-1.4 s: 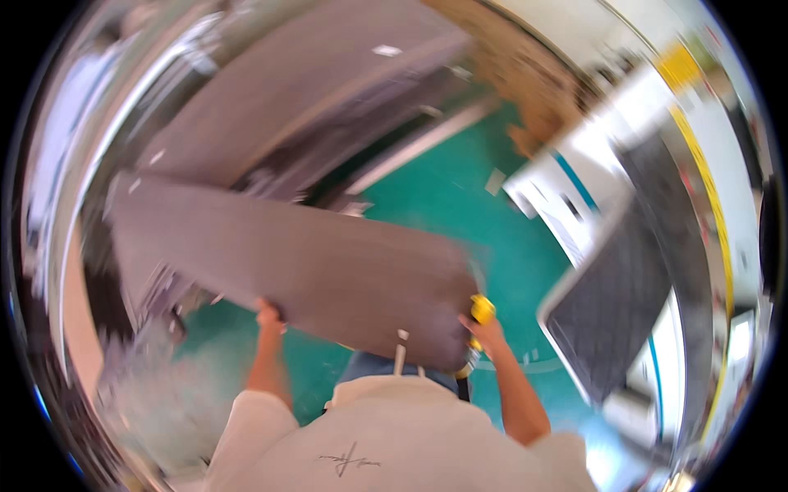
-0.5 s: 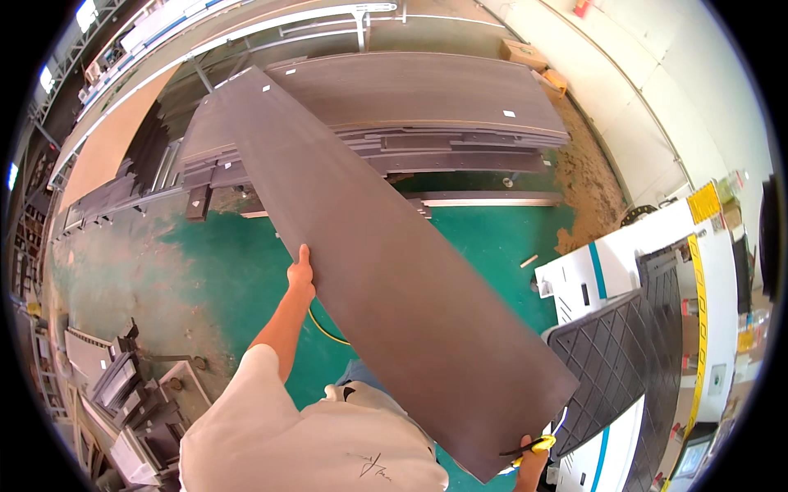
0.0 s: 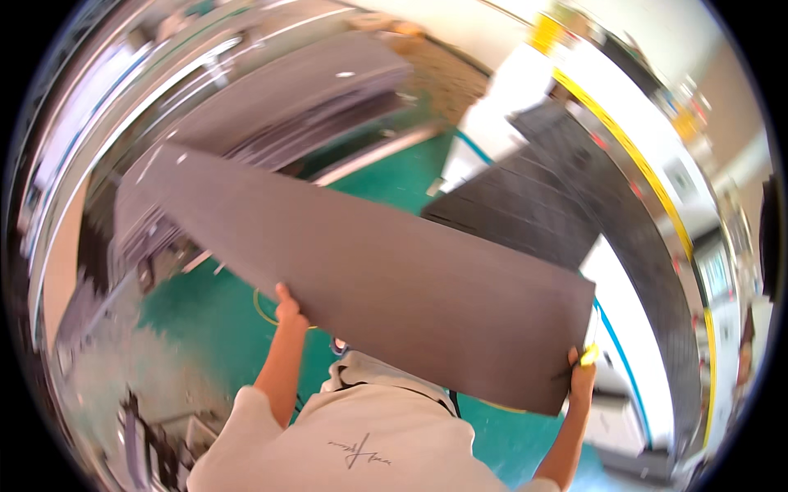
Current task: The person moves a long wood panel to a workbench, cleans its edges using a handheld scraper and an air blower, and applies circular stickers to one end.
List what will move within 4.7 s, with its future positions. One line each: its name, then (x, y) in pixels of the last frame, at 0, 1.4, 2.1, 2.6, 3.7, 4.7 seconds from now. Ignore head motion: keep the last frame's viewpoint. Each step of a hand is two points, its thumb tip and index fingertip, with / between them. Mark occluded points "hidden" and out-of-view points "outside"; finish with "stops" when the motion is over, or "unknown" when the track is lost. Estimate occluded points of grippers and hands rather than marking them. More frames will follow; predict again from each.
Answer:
long dark brown wood panel: (345, 268) (518, 321) (555, 345) (574, 333) (605, 350) (596, 348)
yellow air blow gun with hose: (590, 355) (661, 371) (653, 423) (659, 450) (660, 439) (655, 414)
left hand: (275, 282)/(291, 293) (455, 323)/(455, 332) (553, 357)/(544, 358) (595, 367)/(590, 368) (632, 391)/(636, 381) (631, 385)/(635, 372)
right hand: (570, 347)/(571, 344) (659, 362)/(657, 368) (651, 418)/(646, 424) (656, 459)/(654, 451) (663, 443)/(654, 445) (659, 417)/(650, 421)

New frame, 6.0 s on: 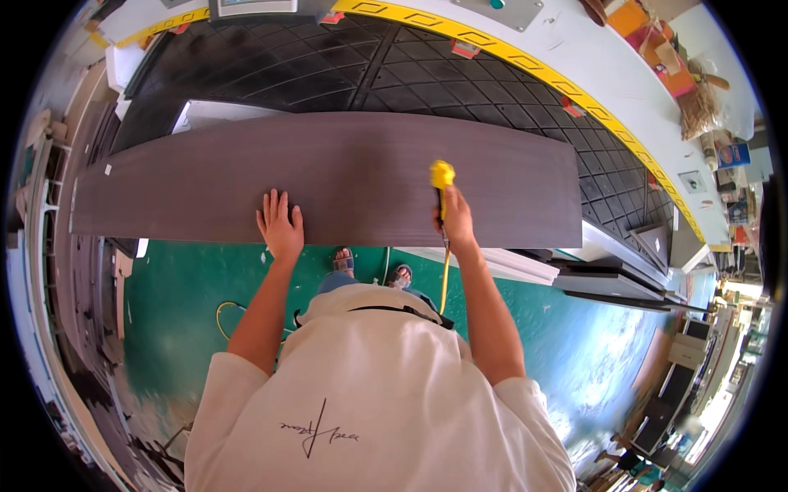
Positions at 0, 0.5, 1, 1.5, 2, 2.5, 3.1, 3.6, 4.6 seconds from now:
yellow air blow gun with hose: (441, 177) (336, 192) (450, 235) (402, 228) (256, 208) (162, 211) (105, 209) (77, 197) (83, 213)
right hand: (450, 183)/(436, 194) (353, 191)/(357, 214) (461, 241)/(451, 274) (417, 217)/(419, 249) (262, 195)/(276, 223) (163, 196)/(171, 217) (106, 200)/(110, 213) (75, 199)/(80, 206) (80, 211)/(84, 223)

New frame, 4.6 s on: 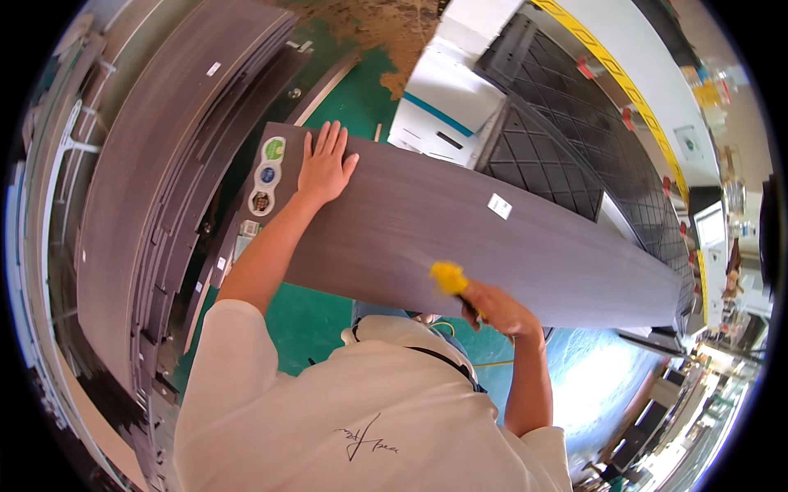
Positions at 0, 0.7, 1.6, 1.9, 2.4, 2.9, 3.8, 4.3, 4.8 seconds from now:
yellow air blow gun with hose: (451, 279) (596, 352) (631, 343) (634, 326) (620, 355) (626, 333) (578, 292) (572, 281) (575, 279)
left hand: (354, 155)/(343, 127) (539, 278)/(548, 253) (588, 321)/(608, 311) (596, 318)/(614, 307) (581, 311)/(598, 294) (588, 320)/(601, 295) (593, 293)/(587, 288) (583, 290)/(578, 286) (585, 287)/(581, 287)
right hand: (467, 281)/(461, 303) (594, 361)/(581, 360) (635, 350)/(624, 353) (636, 331)/(628, 332) (625, 359)/(615, 363) (623, 339)/(619, 333) (716, 177)/(719, 169) (702, 144)/(705, 136) (705, 141)/(703, 136)

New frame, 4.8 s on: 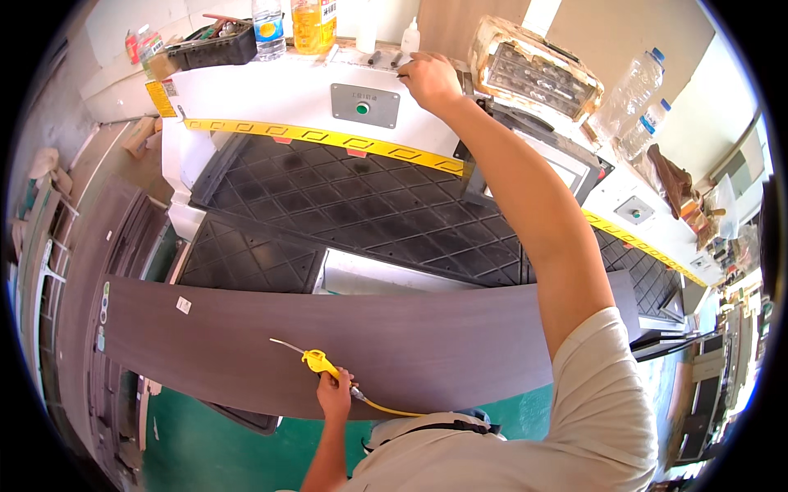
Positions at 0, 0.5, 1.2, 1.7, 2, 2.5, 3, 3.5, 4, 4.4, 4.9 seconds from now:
yellow air blow gun with hose: (319, 363) (318, 359) (430, 385) (492, 341) (517, 323) (566, 277) (563, 275) (565, 274) (566, 273) (567, 275) (568, 283)
small metal scraper blade: (403, 75) (442, 312) (532, 283) (494, 306) (563, 288) (625, 267) (617, 268) (634, 345) (619, 259) (619, 262) (569, 278)
left hand: (345, 369)/(345, 370) (344, 367)/(345, 367) (454, 389)/(450, 391) (515, 350)/(504, 338) (531, 339)/(518, 321) (576, 296)/(562, 277) (569, 294)/(559, 278) (572, 292)/(562, 277) (573, 292)/(562, 278) (574, 295)/(566, 281) (573, 308)/(569, 295)
right hand: (402, 73)/(402, 70) (442, 306)/(441, 294) (533, 287)/(533, 288) (493, 320)/(493, 318) (551, 285)/(551, 285) (626, 268)/(625, 267) (618, 272)/(618, 272) (636, 347)/(636, 345) (621, 258)/(620, 258) (619, 263)/(619, 262) (570, 277)/(571, 276)

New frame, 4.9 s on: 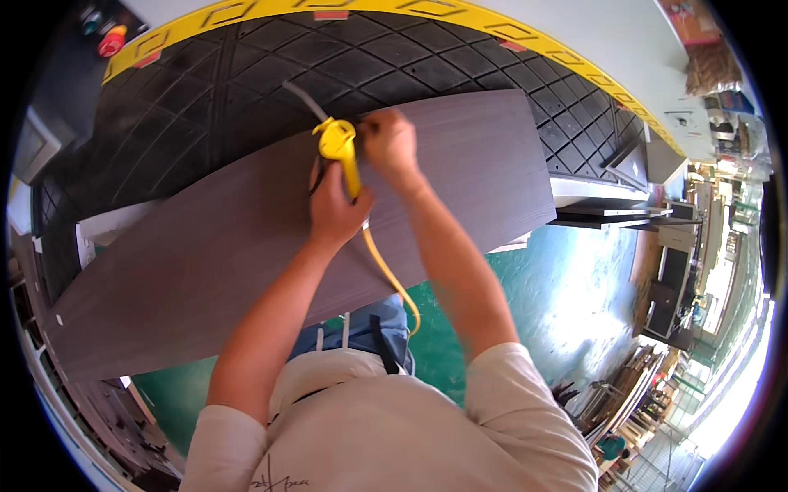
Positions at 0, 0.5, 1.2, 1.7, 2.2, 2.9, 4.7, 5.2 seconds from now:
yellow air blow gun with hose: (337, 143) (134, 303) (140, 315) (92, 324) (82, 297) stops
small metal scraper blade: (362, 125) (436, 108) (144, 222) (201, 181) (185, 199) (175, 198) (112, 240) (104, 254)
left hand: (358, 188)/(344, 164) (162, 310)/(148, 303) (163, 338)/(149, 320) (107, 329)/(99, 324) (95, 302)/(90, 299) stops
right hand: (365, 124)/(369, 121) (428, 110)/(432, 107) (146, 223)/(150, 225) (200, 183)/(199, 177) (190, 188)/(184, 189) (186, 196)/(175, 195) (119, 244)/(110, 241) (109, 248)/(102, 247)

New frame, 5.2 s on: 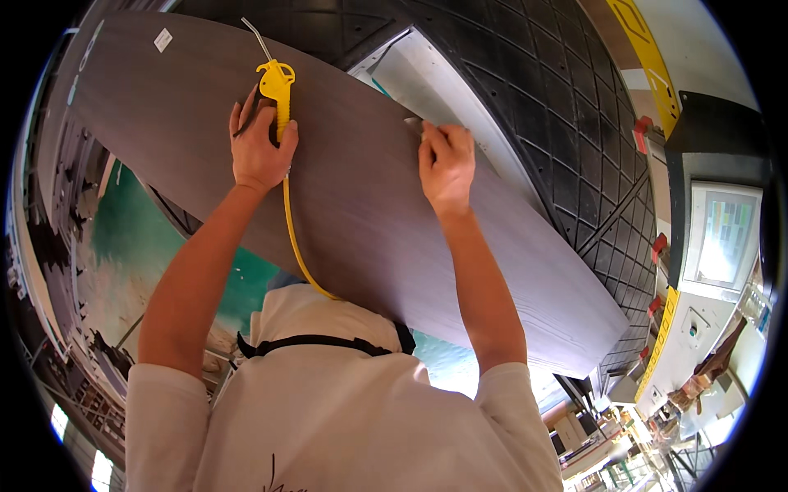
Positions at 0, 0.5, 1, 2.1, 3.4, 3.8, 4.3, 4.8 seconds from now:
yellow air blow gun with hose: (277, 85) (280, 84) (305, 101) (101, 138) (84, 97) (70, 84) (76, 83) (71, 111)
small metal scraper blade: (415, 124) (383, 92) (343, 78) (226, 31) (195, 12) (161, 17) (162, 14) (126, 42)
left hand: (290, 120)/(277, 113) (294, 122)/(280, 113) (299, 151)/(295, 137) (107, 149)/(111, 149) (80, 105)/(86, 110) (68, 92)/(75, 94) (71, 90)/(78, 93) (67, 110)/(67, 115)
right hand: (434, 135)/(430, 122) (385, 106)/(382, 93) (355, 86)/(352, 75) (228, 43)/(228, 35) (195, 19)/(195, 16) (159, 21)/(161, 17) (164, 17)/(163, 11) (130, 42)/(125, 44)

